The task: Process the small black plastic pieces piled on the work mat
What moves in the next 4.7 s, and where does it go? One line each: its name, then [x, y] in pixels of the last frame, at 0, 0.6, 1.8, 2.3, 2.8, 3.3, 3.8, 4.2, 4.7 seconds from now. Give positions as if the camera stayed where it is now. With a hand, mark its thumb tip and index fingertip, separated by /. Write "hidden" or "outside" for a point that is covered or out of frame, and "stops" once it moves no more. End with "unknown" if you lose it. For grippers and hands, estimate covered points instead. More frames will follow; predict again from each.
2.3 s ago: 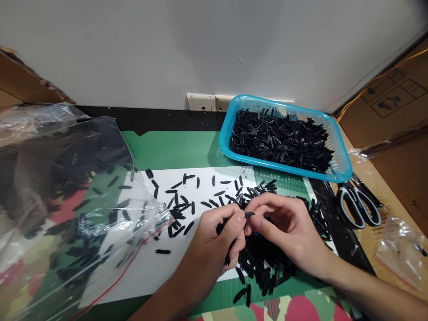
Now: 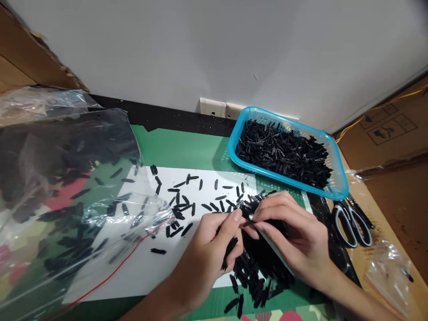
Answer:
handful of black plastic pieces: [227, 248] [225, 237] [227, 240] [227, 240] [224, 237] [227, 247] [233, 257] [230, 249] [226, 238]
left hand: [246, 207]/[243, 248] [251, 217]/[242, 248] [250, 222]/[242, 254] [252, 222]/[243, 254] [244, 220]/[250, 234] [244, 210]/[243, 229] [243, 215]/[239, 236] [248, 207]/[240, 238] [250, 215]/[239, 245]
right hand: [258, 222]/[253, 225] [255, 224]/[250, 222] [254, 220]/[252, 231] [253, 222]/[251, 229] [313, 173]/[316, 163] [263, 218]/[253, 210] [245, 248]/[237, 246] [260, 227]/[253, 229] [255, 222]/[256, 233]

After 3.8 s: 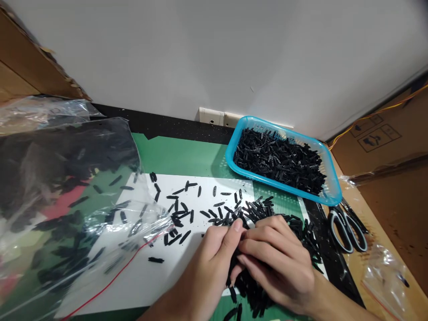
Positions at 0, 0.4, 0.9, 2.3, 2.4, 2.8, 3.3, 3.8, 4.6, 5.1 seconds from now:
handful of black plastic pieces: [232, 265] [229, 257] [226, 245] [224, 247] [224, 247] [223, 246] [224, 248] stops
small black plastic piece: hidden [247, 230] [248, 229] [248, 230] [248, 229] [249, 231] [248, 234] stops
left hand: [241, 223]/[238, 244] [247, 214]/[239, 245] [248, 222]/[238, 253] [247, 220]/[237, 255] [247, 221]/[239, 255] [248, 221]/[237, 253] [250, 226]/[234, 259] [253, 235]/[235, 265] stops
right hand: [244, 255]/[237, 253] [258, 233]/[252, 236] [253, 229]/[254, 240] [254, 230]/[255, 239] [253, 229]/[255, 239] [252, 239]/[250, 234] [260, 248]/[252, 241] [268, 256]/[252, 244] [271, 257]/[250, 248] [260, 245]/[251, 235]

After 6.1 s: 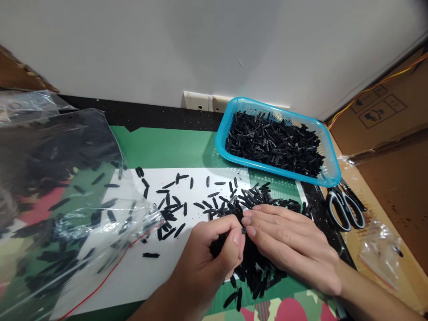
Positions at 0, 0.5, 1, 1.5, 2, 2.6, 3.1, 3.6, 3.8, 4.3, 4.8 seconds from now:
long white flat blade tool: [276, 241] [276, 241] [276, 241] [276, 241] [276, 241] [276, 241] [276, 241] [276, 241] [272, 236] [265, 229] [260, 224]
handful of black plastic pieces: [217, 246] [217, 244] [216, 244] [218, 247] [219, 252] [220, 249] [223, 252] [210, 233] [212, 234] [214, 237] [205, 227]
small black plastic piece: [243, 230] [244, 228] [242, 230] [243, 236] [247, 241] hidden hidden hidden hidden hidden hidden
small black plastic piece: hidden hidden hidden hidden hidden hidden [238, 240] [242, 226] [243, 225] [243, 222] [234, 210]
left hand: [244, 226]/[231, 266] [243, 225]/[229, 265] [243, 224]/[229, 264] [244, 230]/[224, 266] [249, 237]/[226, 272] [233, 203]/[239, 239] [243, 207]/[238, 234] [242, 215]/[227, 244] [243, 214]/[229, 241] [243, 214]/[237, 239] [235, 205]/[229, 232]
right hand: [265, 245]/[245, 237] [262, 239]/[246, 233] [269, 244]/[244, 240] [268, 253]/[247, 247] [253, 243]/[245, 242] [253, 220]/[243, 216] [248, 236]/[243, 239] [247, 232]/[246, 227] [246, 230]/[244, 227] [245, 230]/[246, 225] [253, 219]/[248, 216]

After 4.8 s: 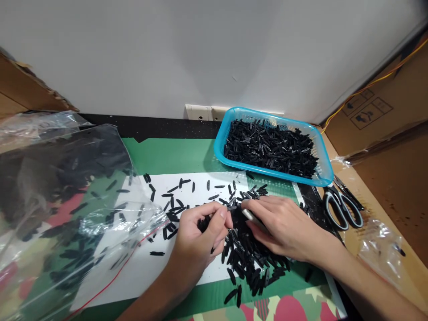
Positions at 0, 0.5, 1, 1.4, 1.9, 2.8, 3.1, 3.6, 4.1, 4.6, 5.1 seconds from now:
long white flat blade tool: [257, 223] [331, 257] [302, 211] [317, 207] [319, 223] [310, 264] [296, 285] [311, 254] [307, 246] [308, 241] [305, 261]
handful of black plastic pieces: [205, 225] [205, 229] [210, 232] [213, 234] [214, 235] [213, 239] [217, 250] [212, 235] [214, 235] [216, 236] [220, 243]
small black plastic piece: [231, 210] [232, 212] [238, 217] [242, 222] [242, 223] [243, 224] [242, 222] [241, 213] stops
left hand: [231, 204]/[227, 230] [231, 208]/[228, 235] [236, 216]/[229, 242] [239, 220]/[231, 248] [240, 220]/[227, 249] [241, 215]/[231, 248] [243, 217]/[231, 247] [238, 210]/[242, 236] [240, 216]/[235, 245] [242, 218]/[229, 251] [238, 225]/[233, 251]
right hand: [251, 220]/[246, 217] [296, 201]/[291, 206] [272, 214]/[250, 203] [261, 225]/[265, 219] [255, 231]/[256, 228] [254, 233]/[258, 246] [257, 235]/[250, 249] [257, 221]/[262, 225] [250, 227]/[257, 228] [250, 224]/[259, 229] [251, 228]/[253, 238]

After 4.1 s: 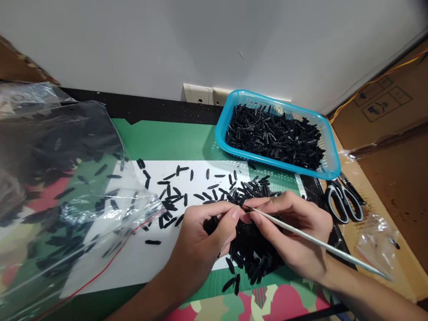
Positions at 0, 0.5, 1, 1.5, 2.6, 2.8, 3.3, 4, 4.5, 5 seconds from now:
long white flat blade tool: [317, 242] [319, 237] [313, 257] [290, 249] [318, 232] [320, 236] [314, 244] [302, 278] [320, 240] [315, 235]
handful of black plastic pieces: [212, 226] [214, 227] [219, 234] [211, 224] [207, 225] [212, 226] [212, 227] [214, 237] [206, 247] [208, 246]
small black plastic piece: hidden hidden hidden hidden [232, 204] [238, 209] [238, 210] [238, 211] [238, 220] [236, 221]
left hand: [241, 207]/[234, 237] [242, 209]/[227, 243] [237, 216]/[232, 242] [242, 205]/[245, 226] [239, 206]/[220, 234] [245, 209]/[221, 236] [248, 210]/[220, 238] [241, 209]/[220, 239] [239, 217]/[213, 241] [236, 207]/[214, 240]
right hand: [252, 219]/[260, 221] [252, 216]/[262, 221] [253, 220]/[255, 230] [260, 199]/[253, 207] [260, 207]/[254, 207] [258, 218]/[260, 221] [254, 225]/[258, 229] [262, 234]/[255, 249] [256, 226]/[263, 232] [252, 233]/[261, 236]

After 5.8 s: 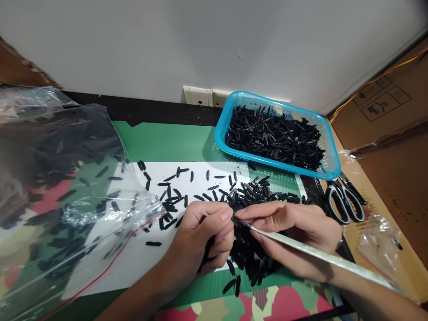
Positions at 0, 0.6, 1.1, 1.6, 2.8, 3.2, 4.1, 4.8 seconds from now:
long white flat blade tool: [318, 254] [321, 264] [314, 242] [314, 246] [298, 280] [323, 264] [316, 253] [315, 274]
left hand: [236, 210]/[213, 241] [235, 209]/[214, 239] [236, 207]/[211, 240] [237, 208]/[211, 241] [238, 209]/[225, 242] [242, 214]/[223, 244] [239, 212]/[214, 241] [237, 214]/[212, 244]
right hand: [253, 236]/[257, 245] [256, 233]/[259, 243] [250, 234]/[255, 236] [251, 239]/[259, 247] [254, 236]/[248, 249] [259, 222]/[259, 227] [256, 233]/[256, 236] [258, 231]/[259, 250]

